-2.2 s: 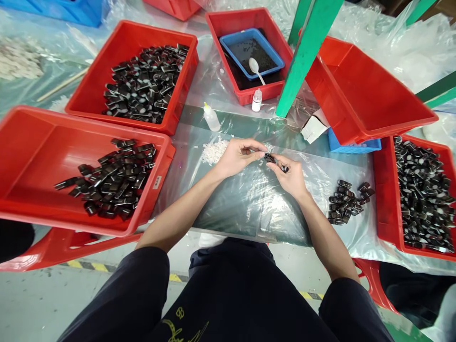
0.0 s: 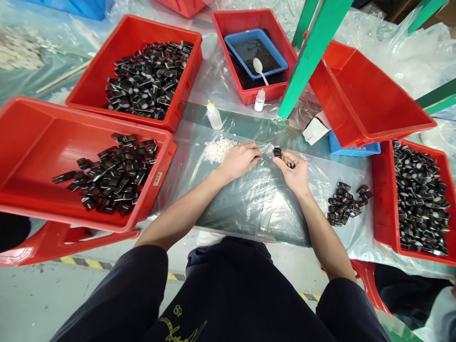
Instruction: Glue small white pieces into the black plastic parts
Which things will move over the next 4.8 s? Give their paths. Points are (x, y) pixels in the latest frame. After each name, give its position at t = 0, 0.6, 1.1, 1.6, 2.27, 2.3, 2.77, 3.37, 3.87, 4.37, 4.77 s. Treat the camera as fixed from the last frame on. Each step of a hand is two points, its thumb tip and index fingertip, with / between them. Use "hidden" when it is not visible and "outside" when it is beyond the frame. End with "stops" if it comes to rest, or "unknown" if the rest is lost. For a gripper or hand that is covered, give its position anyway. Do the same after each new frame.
handful of black plastic parts: (282, 157) (276, 161) (277, 161) (279, 159) (279, 173) (279, 174) (286, 167) (92, 187) hidden hidden hidden
small pile of black plastic parts: (347, 203) (347, 203) (347, 203) (347, 203) (347, 203) (347, 203) (347, 203) (347, 203) (347, 203) (339, 205) (334, 206)
left hand: (257, 159)/(260, 161) (269, 153)/(266, 154) (267, 155)/(268, 157) (269, 158)/(273, 149) (279, 166)/(276, 162) (277, 163)/(275, 159) (264, 143)/(266, 146) (270, 148)/(270, 151) (264, 150)/(265, 152) (260, 148)/(259, 150) (257, 146)/(257, 148)
right hand: (272, 155)/(271, 155) (267, 161)/(267, 159) (266, 161)/(267, 158) (268, 158)/(268, 156) (280, 143)/(263, 154) (279, 145)/(263, 154) (278, 151)/(281, 159) (3, 168)/(69, 175) (167, 238)/(154, 230) (346, 199)/(359, 188) (331, 189)/(329, 181)

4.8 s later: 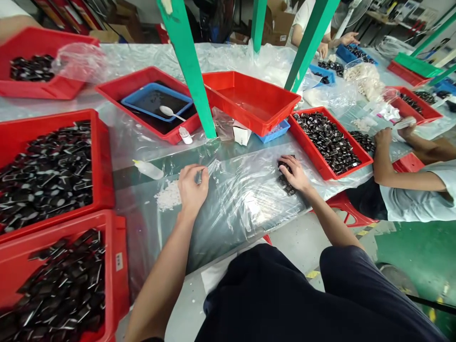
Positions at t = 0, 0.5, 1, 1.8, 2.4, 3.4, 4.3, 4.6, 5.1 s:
clear glue bottle with yellow nozzle: (150, 170) (150, 170) (150, 170) (150, 170) (150, 170) (150, 169) (161, 157) (190, 162) (181, 165)
small pile of black plastic parts: (288, 176) (282, 184) (283, 173) (266, 171) (260, 174) (263, 170) stops
black plastic part: hidden hidden hidden hidden hidden (225, 181) (223, 158) (222, 159) (217, 165)
left hand: (205, 170)/(206, 171) (204, 170)/(206, 170) (200, 168)/(204, 169) (208, 170)/(211, 171) (208, 169)/(211, 171) (142, 164)/(127, 157) (167, 157)/(154, 148) (184, 159)/(188, 159) (166, 149)/(181, 166)
right hand: (279, 166)/(277, 161) (267, 166)/(265, 169) (237, 174)/(233, 166) (258, 181)/(256, 166) (257, 173)/(257, 169) (219, 182)/(223, 184) (221, 160)/(224, 158) (221, 161)/(221, 159) (218, 168)/(217, 164)

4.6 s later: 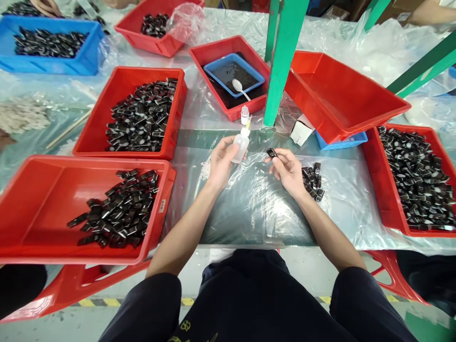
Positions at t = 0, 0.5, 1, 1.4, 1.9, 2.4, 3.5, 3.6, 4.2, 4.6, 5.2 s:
clear glue bottle with yellow nozzle: (241, 144) (232, 145) (229, 147) (229, 147) (232, 149) stops
black plastic part: (272, 154) (265, 159) stops
left hand: (238, 142)/(240, 141) (227, 126)/(232, 147) (230, 136)/(230, 150) (231, 138)/(231, 149) (238, 143)/(236, 149) stops
right hand: (272, 157)/(271, 152) (266, 163)/(264, 157) (266, 164)/(263, 160) (265, 164)/(263, 160) (265, 166)/(262, 161) (265, 165)/(261, 161) (267, 165)/(261, 160) stops

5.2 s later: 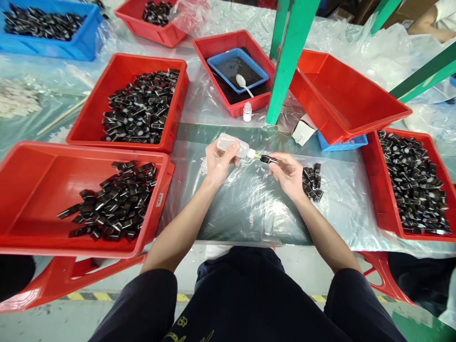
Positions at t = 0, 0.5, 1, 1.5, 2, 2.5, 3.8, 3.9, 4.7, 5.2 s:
clear glue bottle with yellow nozzle: (236, 146) (236, 145) (228, 139) (228, 140) (229, 140) (236, 145) (235, 144) (235, 144) (236, 145) (239, 148)
black plastic part: (268, 160) (268, 159) (246, 183) (241, 197) stops
black plastic part: hidden hidden hidden (295, 175) (275, 162) (274, 161) (277, 157) (276, 157) (271, 159) (269, 160)
left hand: (241, 141)/(239, 147) (239, 140)/(238, 148) (213, 120)/(226, 140) (214, 118)/(227, 142) (216, 119)/(228, 142) (228, 126)/(236, 148) (230, 125)/(234, 147) (230, 125)/(234, 146) (238, 132)/(237, 148) (244, 138)/(242, 150)
right hand: (268, 163)/(266, 156) (268, 163)/(268, 156) (246, 187)/(242, 181) (278, 181)/(289, 181) (270, 165)/(277, 161) (273, 157)/(274, 159) (272, 157)/(269, 156) (272, 158)/(269, 155) (270, 163)/(267, 157) (270, 163)/(266, 159)

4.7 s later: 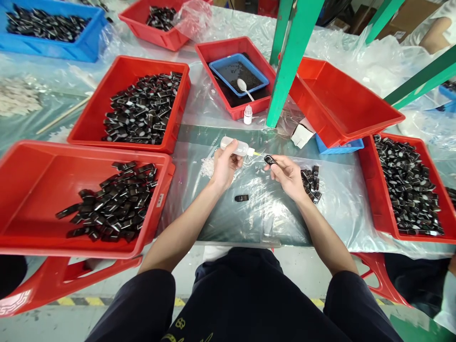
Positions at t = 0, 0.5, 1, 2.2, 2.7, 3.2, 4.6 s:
left hand: (240, 134)/(238, 150) (246, 141)/(243, 152) (246, 140)/(242, 150) (246, 141)/(244, 150) (245, 140)/(244, 151) (245, 142)/(243, 152) (240, 137)/(239, 150)

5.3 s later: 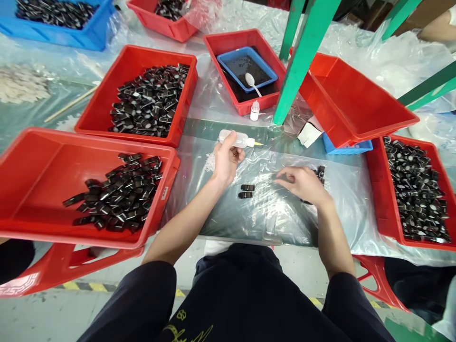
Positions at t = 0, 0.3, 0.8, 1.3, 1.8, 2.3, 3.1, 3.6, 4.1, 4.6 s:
clear glue bottle with yellow nozzle: (237, 140) (237, 140) (242, 143) (245, 145) (249, 147) stops
black plastic part: hidden (291, 183) (278, 163) (278, 162) (275, 164) (276, 164) (276, 164) (276, 165) (279, 161) (279, 161)
left hand: (235, 121)/(239, 142) (236, 122)/(239, 142) (243, 128)/(243, 146) (250, 135)/(246, 150) (256, 142)/(252, 148) (256, 142)/(253, 149) (258, 143)/(253, 151) (257, 142)/(252, 150) stops
right hand: (271, 182)/(274, 181) (287, 186)/(288, 184) (278, 164)/(272, 163) (278, 165)/(272, 162) (278, 166)/(268, 163) (278, 166)/(269, 170) (279, 165)/(268, 170) (280, 164)/(267, 168) (277, 165)/(272, 155) (277, 165)/(272, 156)

